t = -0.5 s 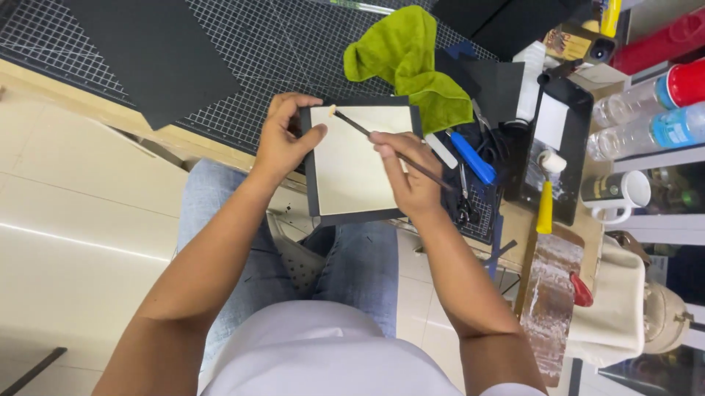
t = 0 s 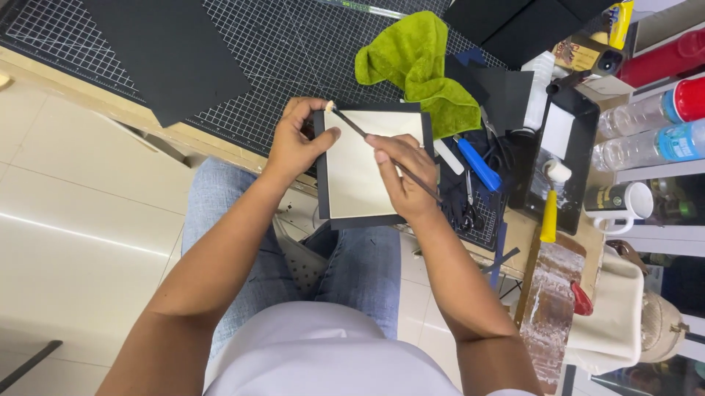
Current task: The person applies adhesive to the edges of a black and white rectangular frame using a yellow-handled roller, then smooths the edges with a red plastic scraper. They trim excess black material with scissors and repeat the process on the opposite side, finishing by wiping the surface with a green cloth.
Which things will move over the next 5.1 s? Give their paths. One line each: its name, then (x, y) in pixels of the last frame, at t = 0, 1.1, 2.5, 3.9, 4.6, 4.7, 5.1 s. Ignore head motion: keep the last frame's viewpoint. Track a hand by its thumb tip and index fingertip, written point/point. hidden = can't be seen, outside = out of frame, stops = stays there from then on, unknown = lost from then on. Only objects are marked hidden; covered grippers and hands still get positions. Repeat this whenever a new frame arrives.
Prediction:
black and white box frame: (372, 164) (373, 165) (364, 169) (337, 140) stops
thin dark glue brush: (386, 152) (392, 189) (627, 268) (600, 242) stops
green cloth: (419, 69) (419, 69) (419, 69) (424, 71) (442, 89) (441, 89) (496, 45)
left hand: (335, 130)/(328, 105) (329, 112)/(344, 85) (323, 98)/(393, 90) (395, 156)/(421, 153) (444, 70)/(457, 65) (443, 72)/(456, 67) (476, 20)/(483, 13)
right hand: (378, 150)/(366, 139) (384, 204)/(381, 182) (634, 261)/(631, 256) (426, 91)/(453, 66) (486, 65)/(473, 78) (484, 67)/(473, 80) (520, 34)/(512, 50)

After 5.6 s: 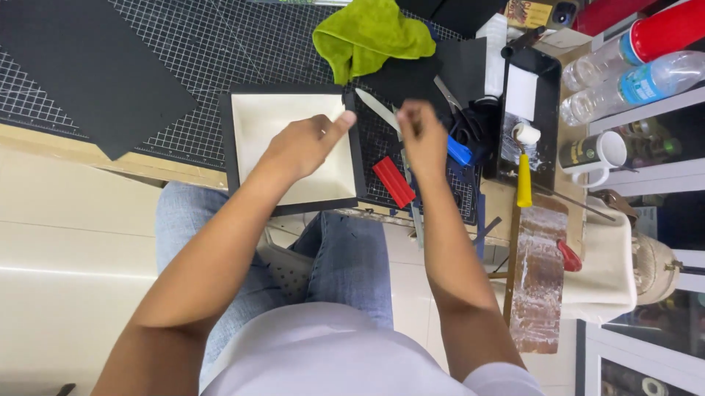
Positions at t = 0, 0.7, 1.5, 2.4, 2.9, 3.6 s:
red plastic scraper: (393, 181) (388, 173) (362, 116) (356, 180) (348, 197) (346, 205)
left hand: (351, 111)/(329, 133) (357, 160)/(340, 127) (356, 158)/(344, 132) (361, 163)/(349, 136) stops
right hand: (397, 113)/(403, 108) (383, 180)/(395, 166) (366, 124)/(370, 95) (363, 188)/(364, 160) (356, 205)/(353, 178) (355, 209)/(351, 182)

